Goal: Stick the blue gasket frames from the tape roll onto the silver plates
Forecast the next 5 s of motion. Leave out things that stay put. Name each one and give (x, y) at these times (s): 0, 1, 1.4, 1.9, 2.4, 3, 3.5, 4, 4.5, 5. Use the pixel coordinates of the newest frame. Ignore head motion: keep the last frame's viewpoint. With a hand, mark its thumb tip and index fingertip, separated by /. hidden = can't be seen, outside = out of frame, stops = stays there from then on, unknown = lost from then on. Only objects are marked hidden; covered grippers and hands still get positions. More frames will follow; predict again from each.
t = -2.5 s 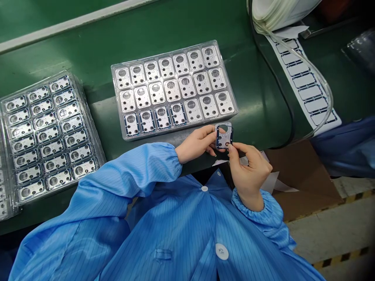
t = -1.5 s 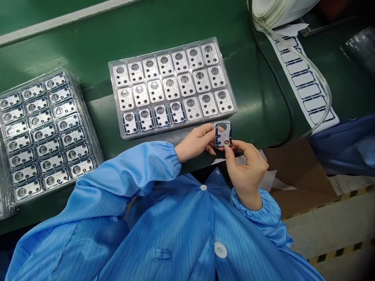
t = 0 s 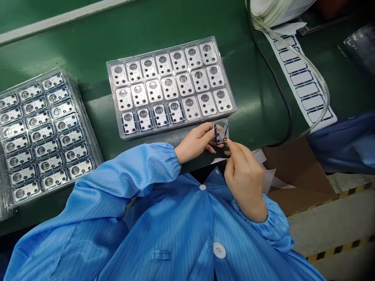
silver plate with holes: (220, 132) (221, 133) (220, 133) (222, 135) (225, 136) (226, 136) (225, 138) (226, 139) (225, 141) (225, 143)
blue gasket frame: (221, 133) (222, 134) (221, 134) (222, 135) (225, 136) (226, 136) (225, 138) (226, 139) (225, 141) (225, 142)
left hand: (221, 129)/(225, 129) (219, 130)/(225, 130) (216, 131)/(224, 131) (221, 132)/(227, 134) (225, 129)/(229, 134) (229, 140)/(229, 138) (230, 137)/(221, 145) (225, 127)/(230, 135) (233, 145)/(230, 140) (230, 147)/(226, 148)
right hand: (234, 155)/(224, 140) (236, 153)/(229, 140) (238, 153)/(230, 138) (239, 144)/(232, 138) (230, 139)/(228, 139) (232, 140)/(229, 140) (232, 142)/(229, 145) (231, 142)/(229, 146) (236, 139)/(238, 128) (229, 138)/(227, 124)

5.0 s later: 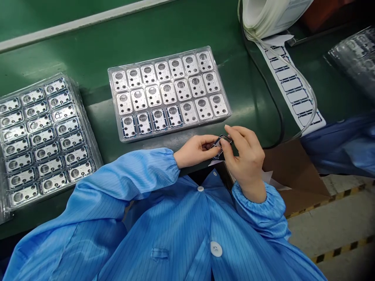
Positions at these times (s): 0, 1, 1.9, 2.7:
left hand: (226, 150)/(223, 151) (223, 151)/(225, 153) (223, 152)/(219, 158) (221, 151)/(215, 156)
right hand: (224, 141)/(223, 128) (226, 144)/(224, 145) (227, 139)/(226, 142) (225, 140)/(222, 143)

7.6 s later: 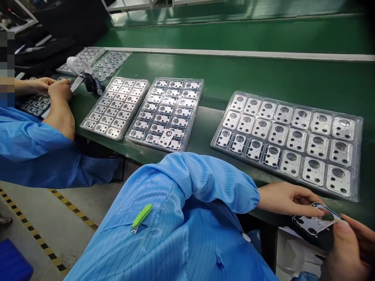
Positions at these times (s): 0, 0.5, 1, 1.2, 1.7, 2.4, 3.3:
silver plate with holes: (315, 221) (313, 214) (317, 218) (313, 219) (311, 220) (308, 219) (365, 212)
blue gasket frame: (316, 219) (314, 213) (319, 216) (315, 218) (311, 219) (308, 218) (365, 212)
left hand: (323, 224)/(321, 214) (344, 218)/(321, 208) (351, 213)/(321, 210) (339, 212)/(317, 212) (342, 216)/(320, 214) (353, 221)/(315, 211) (337, 217)/(318, 211)

